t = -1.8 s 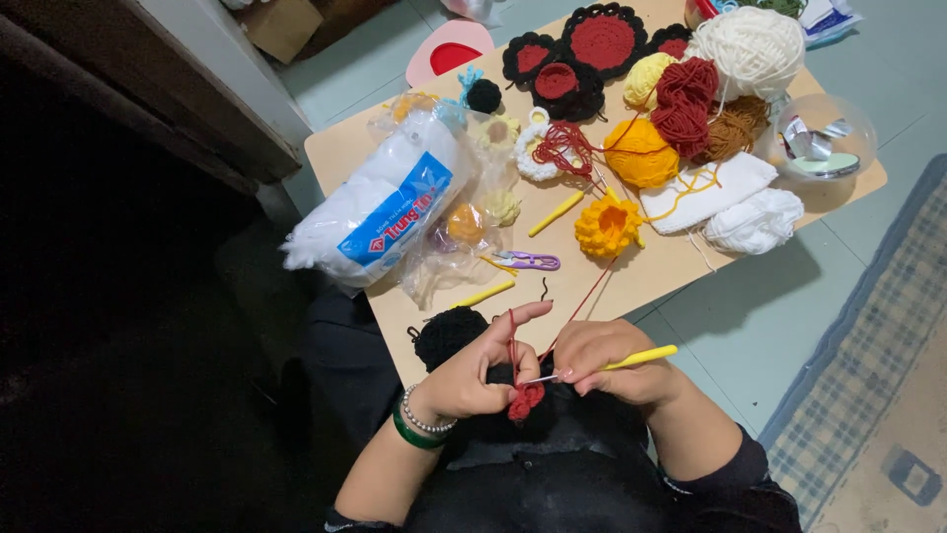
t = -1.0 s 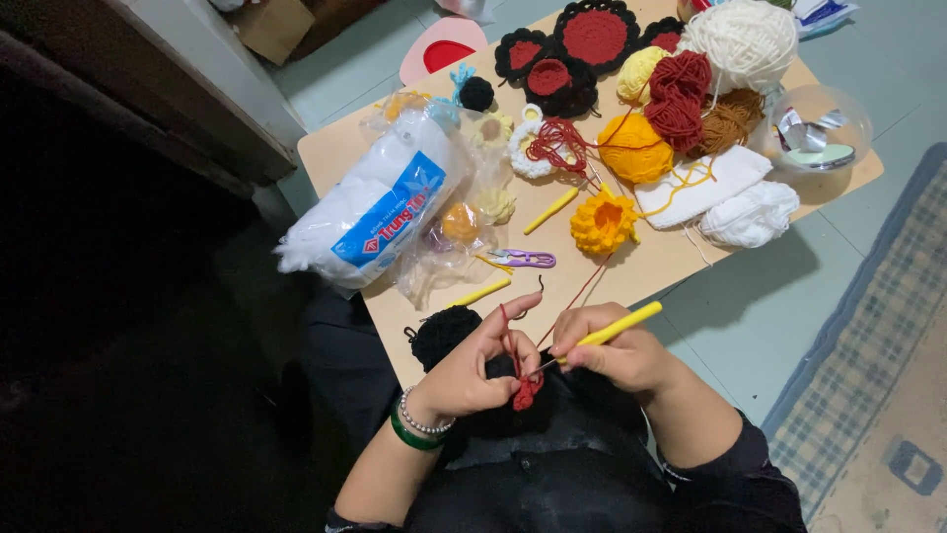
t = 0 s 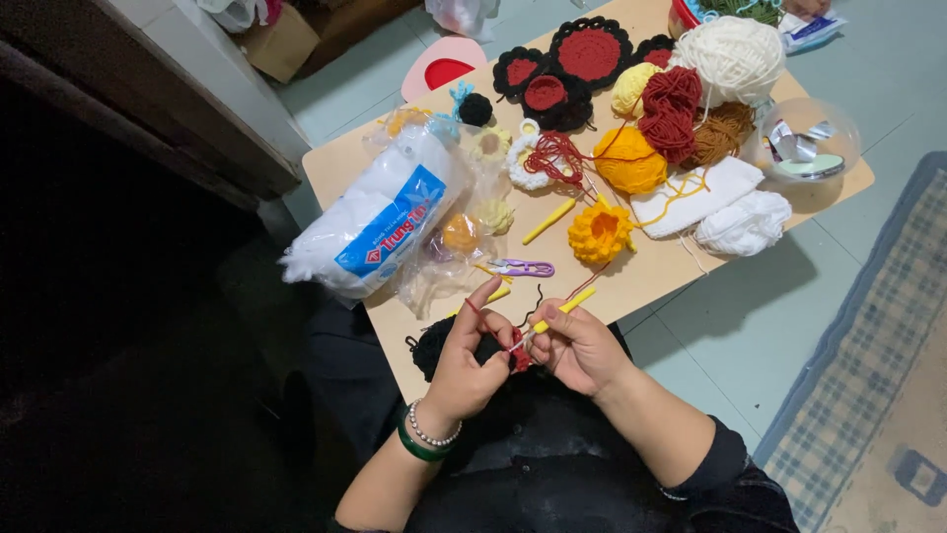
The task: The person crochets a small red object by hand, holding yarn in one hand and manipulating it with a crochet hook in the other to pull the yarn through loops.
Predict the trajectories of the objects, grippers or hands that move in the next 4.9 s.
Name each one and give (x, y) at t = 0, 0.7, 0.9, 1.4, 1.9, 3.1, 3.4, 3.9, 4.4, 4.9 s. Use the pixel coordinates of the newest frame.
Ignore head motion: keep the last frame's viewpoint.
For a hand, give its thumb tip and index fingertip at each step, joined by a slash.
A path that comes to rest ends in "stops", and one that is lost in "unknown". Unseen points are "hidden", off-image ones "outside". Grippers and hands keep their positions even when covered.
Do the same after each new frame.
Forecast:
yellow-handled crochet hook: (553, 317) (551, 318) (551, 318) (589, 318) (532, 336) (530, 328) (547, 318) (522, 344) stops
small red and black crochet piece: (519, 355) (514, 345) (513, 345) (512, 347) (509, 339) (512, 339) (509, 338) (514, 350) stops
left hand: (503, 358)/(492, 278) (503, 347)/(475, 274) (502, 347)/(474, 276) (499, 353)/(466, 278) (497, 353)/(464, 278) (512, 350)/(479, 273) (507, 349)/(476, 275) (514, 354)/(484, 276) stops
right hand: (547, 307)/(535, 320) (551, 303)/(534, 314) (550, 301)/(534, 312) (570, 306)/(550, 320) (539, 327)/(521, 324) (526, 345)/(524, 343) (535, 322)/(522, 319) (528, 346)/(513, 338) (532, 345)/(514, 338) (518, 339)/(512, 339)

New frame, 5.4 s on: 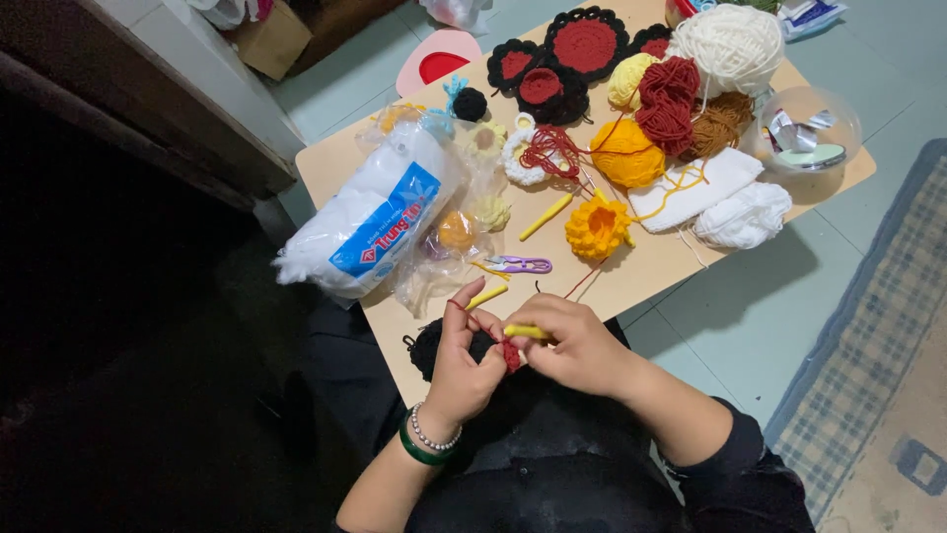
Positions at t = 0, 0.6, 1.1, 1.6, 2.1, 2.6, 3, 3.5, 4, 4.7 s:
yellow-handled crochet hook: (527, 332) (526, 319) (510, 347) (513, 346) (522, 328) (520, 347) (523, 347) (520, 339) (537, 326) (612, 310)
left hand: (497, 347)/(477, 280) (500, 347)/(483, 282) (514, 359)/(480, 281) (504, 356)/(477, 281) (500, 353)/(473, 279) (505, 356)/(481, 280) (504, 354)/(487, 282) (508, 358)/(499, 290) (497, 356)/(494, 294) (496, 350)/(480, 283)
right hand: (525, 341)/(506, 330) (518, 333)/(507, 334) (527, 343)/(508, 337) (524, 340)/(510, 335) (519, 330)/(507, 327) (522, 343)/(509, 346) (526, 346)/(511, 344) (532, 341)/(519, 343) (532, 339)/(521, 336) (604, 296)/(557, 303)

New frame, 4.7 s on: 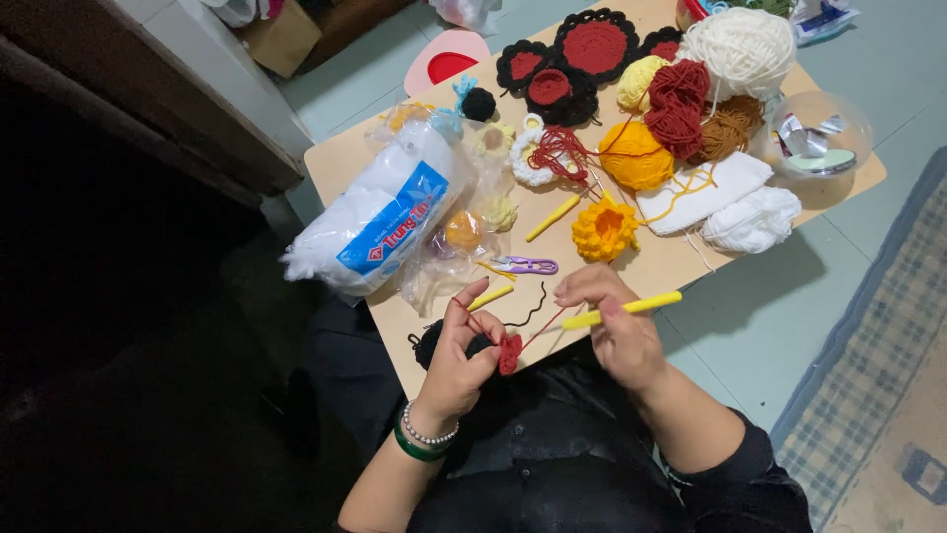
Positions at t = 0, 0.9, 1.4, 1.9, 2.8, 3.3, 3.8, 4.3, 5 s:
yellow-handled crochet hook: (614, 311) (584, 337) (560, 382) (571, 374) (563, 380) (561, 355) (529, 396) (565, 379) (560, 371)
small red and black crochet piece: (509, 355) (514, 362) (508, 341) (528, 331) (517, 339) (512, 329) (519, 329) (523, 342) (510, 331)
left hand: (498, 350)/(482, 283) (503, 355)/(479, 280) (481, 336)/(514, 317) (482, 360)/(516, 350) (510, 363)/(445, 302) (511, 354)/(511, 341) (503, 348)/(508, 332) (520, 362)/(514, 349) (516, 355)/(469, 318)
right hand: (606, 297)/(560, 303) (580, 331)/(545, 333) (518, 365)/(526, 368) (531, 349)/(539, 359) (531, 381)/(536, 371) (528, 363)/(531, 348) (527, 355)/(509, 344) (524, 316)/(521, 334) (534, 370)/(536, 358)

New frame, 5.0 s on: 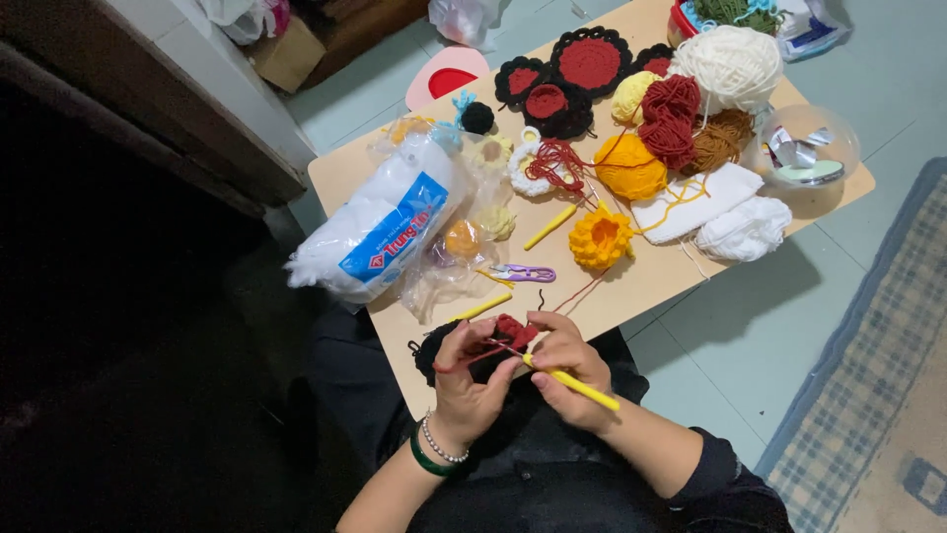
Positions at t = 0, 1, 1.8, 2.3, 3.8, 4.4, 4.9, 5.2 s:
yellow-handled crochet hook: (561, 378) (557, 378) (570, 343) (569, 332) (559, 337) (553, 352) (562, 388) (569, 382)
small red and black crochet piece: (511, 338) (508, 357) (520, 339) (516, 340) (500, 325) (491, 332) (513, 335) (512, 334)
left hand: (517, 362)/(470, 325) (491, 357)/(501, 338) (507, 337)/(508, 338) (504, 347)/(501, 333) (511, 347)/(490, 297) (498, 344)/(499, 329) (520, 358)/(443, 307) (525, 373)/(453, 325)
right hand: (535, 376)/(536, 365) (520, 372)/(522, 372) (542, 346)/(546, 339) (556, 329)/(553, 329) (566, 324)/(549, 325) (542, 347)/(526, 341) (526, 367)/(542, 366) (527, 362)/(542, 353)

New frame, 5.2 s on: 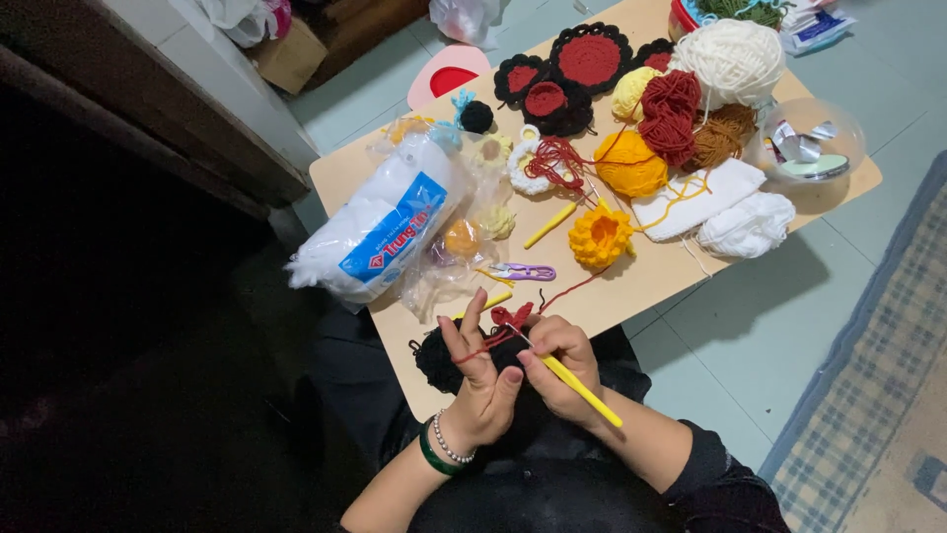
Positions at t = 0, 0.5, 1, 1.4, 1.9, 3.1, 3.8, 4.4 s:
yellow-handled crochet hook: (567, 378) (574, 373) (586, 371) (585, 380) (583, 374) (567, 339) (565, 357) (566, 365)
left hand: (523, 368)/(450, 320) (503, 360)/(476, 327) (430, 347)/(434, 372) (515, 371)/(496, 368) (539, 351)/(513, 293) (519, 353)/(484, 285) (513, 352)/(466, 280) (516, 353)/(471, 285)
right hand: (525, 358)/(540, 349) (530, 349)/(542, 347) (537, 341)/(555, 345) (535, 345)/(549, 351) (534, 344)/(550, 349) (554, 328)/(546, 328) (569, 340)/(540, 343) (569, 355)/(533, 351)

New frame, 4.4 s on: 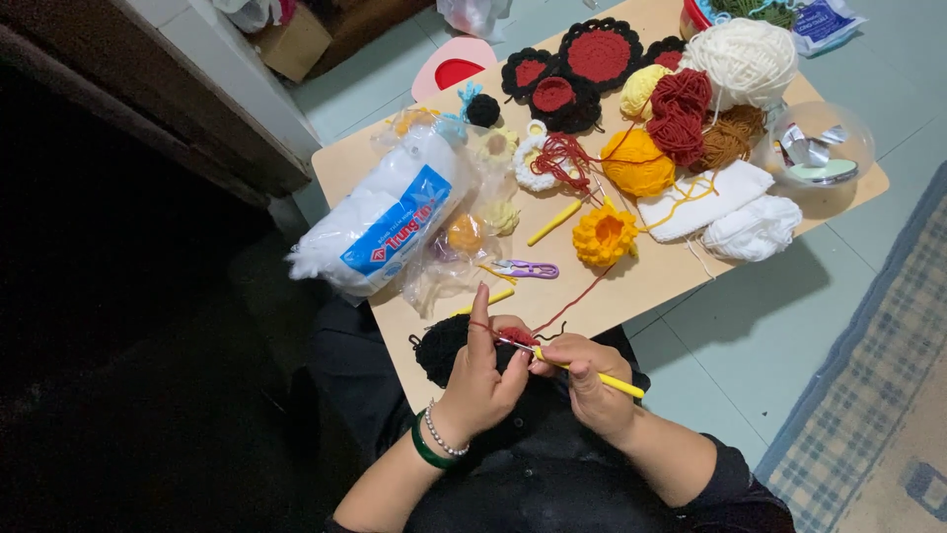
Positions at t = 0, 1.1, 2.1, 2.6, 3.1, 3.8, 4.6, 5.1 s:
yellow-handled crochet hook: (574, 369) (563, 357) (595, 384) (615, 388) (615, 377) (578, 345) (606, 381) (602, 380)
small red and black crochet piece: (513, 345) (507, 338) (518, 370) (521, 383) (527, 384) (523, 366) (511, 355) (515, 363)
left hand: (523, 355)/(479, 285) (512, 342)/(448, 292) (512, 383)/(496, 290) (518, 396)/(527, 307) (525, 401)/(548, 323) (524, 382)/(532, 310) (513, 372)/(512, 297) (514, 376)/(499, 285)
right hand: (578, 359)/(541, 353) (567, 351)/(541, 342) (571, 398)/(563, 383) (593, 402)/(573, 394) (604, 393)/(585, 385) (584, 331)/(560, 335) (579, 381)/(565, 368) (576, 384)/(563, 373)

